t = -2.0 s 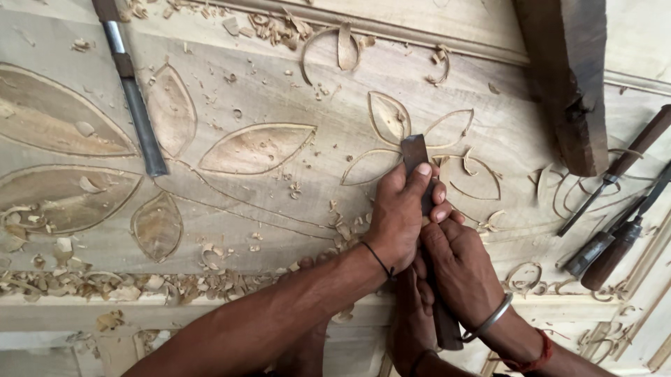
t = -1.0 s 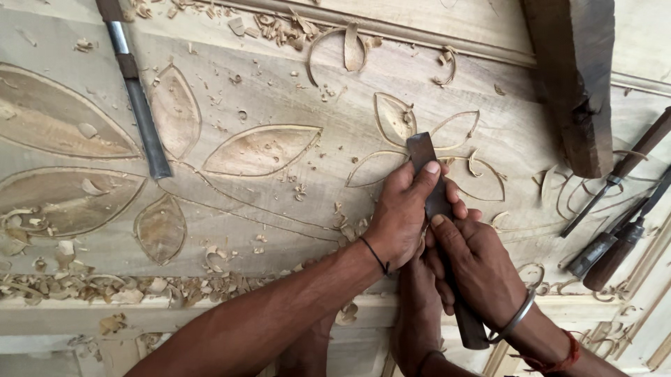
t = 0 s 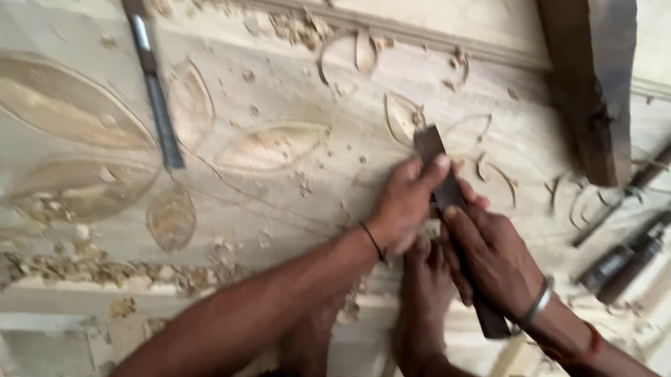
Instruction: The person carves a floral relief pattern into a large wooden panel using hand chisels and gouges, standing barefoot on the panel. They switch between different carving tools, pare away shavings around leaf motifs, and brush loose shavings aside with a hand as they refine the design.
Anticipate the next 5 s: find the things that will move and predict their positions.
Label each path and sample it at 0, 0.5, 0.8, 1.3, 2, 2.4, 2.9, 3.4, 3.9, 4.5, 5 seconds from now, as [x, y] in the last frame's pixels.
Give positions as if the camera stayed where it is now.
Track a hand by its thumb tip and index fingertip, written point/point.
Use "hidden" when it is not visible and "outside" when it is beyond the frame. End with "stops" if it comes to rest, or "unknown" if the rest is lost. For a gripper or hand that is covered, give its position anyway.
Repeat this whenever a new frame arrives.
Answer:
wide flat chisel with dark wooden handle: [459, 225] [458, 221] [457, 216] [457, 205] [464, 210] [467, 219] [467, 220] [464, 212] [465, 216] [466, 205] [468, 199]
left hand: [443, 159]/[455, 173] [444, 156]/[454, 173] [439, 156]/[451, 171] [437, 144]/[453, 163] [438, 148]/[457, 165] [439, 154]/[457, 173] [440, 154]/[461, 174] [439, 148]/[455, 165] [438, 151]/[456, 167] [439, 144]/[448, 158] [437, 142]/[445, 160]
right hand: [454, 212]/[448, 250] [451, 206]/[449, 241] [455, 208]/[449, 231] [455, 201]/[451, 237] [457, 194]/[449, 224] [457, 200]/[458, 242] [457, 199]/[457, 239] [457, 194]/[448, 226] [456, 195]/[455, 235] [456, 189]/[456, 227] [459, 183]/[463, 225]

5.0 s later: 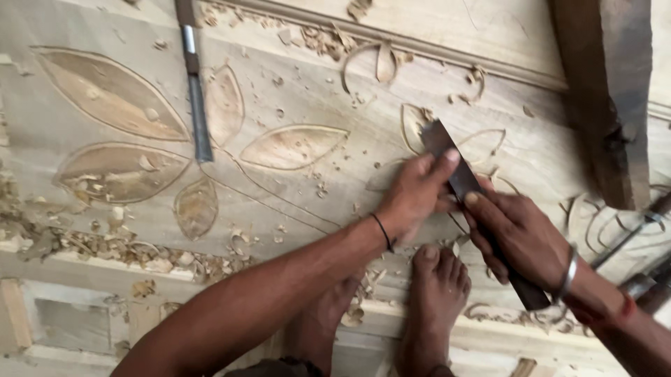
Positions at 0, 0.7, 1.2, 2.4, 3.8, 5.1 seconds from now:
wide flat chisel with dark wooden handle: [481, 212] [486, 230] [489, 240] [482, 227] [480, 206] [483, 208]
left hand: [453, 155]/[461, 174] [451, 178]/[453, 184] [455, 181]/[466, 199] [450, 170]/[457, 186] [444, 159]/[454, 178] [442, 167]/[455, 183]
right hand: [472, 194]/[475, 237] [473, 209]/[478, 250] [473, 215]/[480, 259] [470, 206]/[477, 249] [466, 189]/[477, 232] [471, 192]/[487, 234]

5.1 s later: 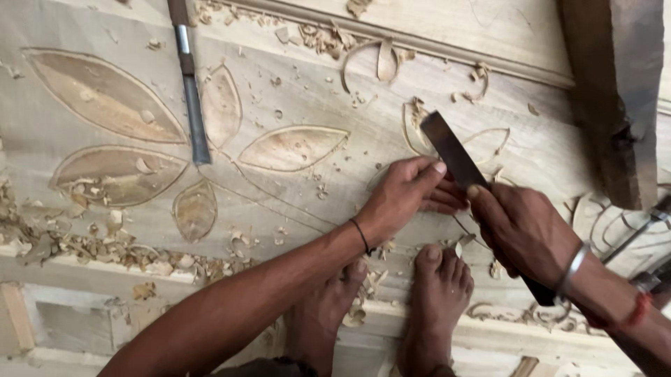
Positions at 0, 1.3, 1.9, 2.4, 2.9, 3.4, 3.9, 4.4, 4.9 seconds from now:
wide flat chisel with dark wooden handle: [485, 205] [525, 167] [543, 150] [560, 114] [387, 13] [390, 22] [416, 26] [407, 28] [404, 27]
dark wooden block mallet: [614, 86] [614, 86] [614, 86] [614, 86] [614, 86] [618, 84] [625, 76] hidden hidden
left hand: [444, 164]/[457, 180] [431, 223]/[461, 203] [436, 206]/[445, 174] [488, 90]/[529, 93] [404, 36]/[403, 12] [401, 43]/[408, 25] [422, 50]/[426, 13] [413, 47]/[417, 30] [412, 50]/[417, 27]
right hand: [473, 189]/[490, 232] [520, 160]/[505, 193] [531, 144]/[525, 168] [415, 313]/[427, 246] [422, 298]/[420, 252] [418, 284]/[418, 264] [420, 287]/[417, 261] [421, 279]/[417, 261] [421, 278]/[418, 263]

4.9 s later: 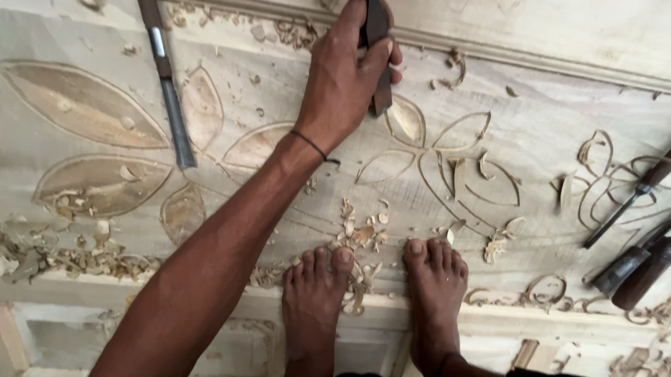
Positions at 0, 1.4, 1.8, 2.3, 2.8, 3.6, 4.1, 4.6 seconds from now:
wide flat chisel with dark wooden handle: [376, 17] [359, 14] [384, 16] [382, 26] [370, 24] [362, 30] [357, 42] [355, 54]
left hand: [386, 39]/[389, 15] [377, 42]/[377, 33] [394, 42]/[396, 26] [393, 40]/[396, 31] [386, 49]/[386, 40] [380, 61]/[380, 53] [378, 73]/[378, 60] [378, 83]/[376, 68]

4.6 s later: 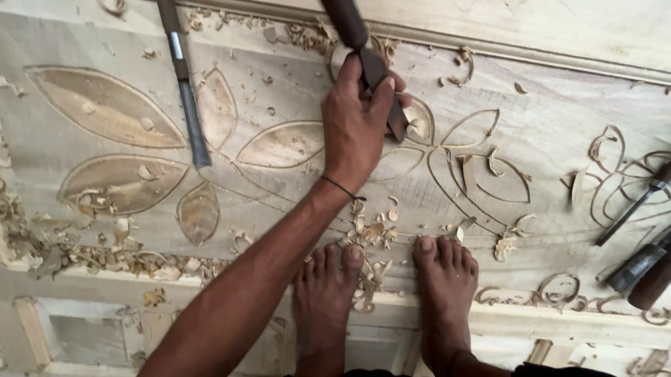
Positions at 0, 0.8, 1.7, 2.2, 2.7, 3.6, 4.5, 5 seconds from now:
wide flat chisel with dark wooden handle: [364, 54] [331, 62] [386, 19] [383, 25] [373, 31] [368, 50] [376, 22] [386, 24]
left hand: [387, 82]/[385, 67] [370, 77]/[369, 67] [401, 48]/[401, 33] [397, 51]/[398, 41] [392, 60]/[393, 49] [391, 75]/[391, 68] [394, 53]/[395, 40] [403, 54]/[404, 41]

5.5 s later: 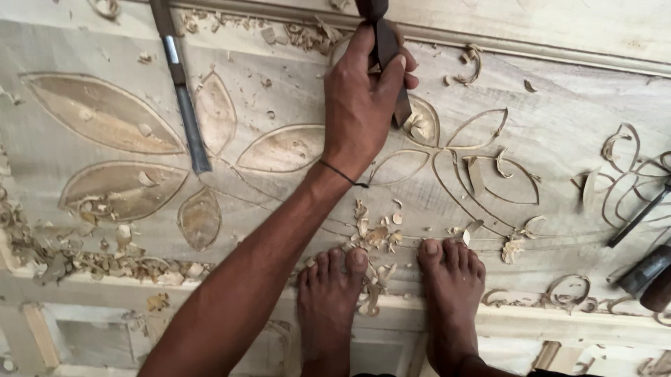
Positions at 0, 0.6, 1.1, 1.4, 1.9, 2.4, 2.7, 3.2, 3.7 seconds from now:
wide flat chisel with dark wooden handle: [380, 25] [375, 31] [374, 42] [367, 49] [349, 64] [339, 83] [338, 87] [331, 116] [327, 99]
dark wooden block mallet: hidden hidden hidden hidden hidden hidden [197, 7] [255, 19] [145, 1]
left hand: [399, 56]/[400, 43] [398, 60]/[396, 50] [397, 72]/[398, 58] [395, 80]/[395, 66] [388, 95]/[386, 82] [390, 104]/[385, 99] [389, 110]/[382, 89] [394, 134]/[380, 110] [392, 125]/[379, 101]

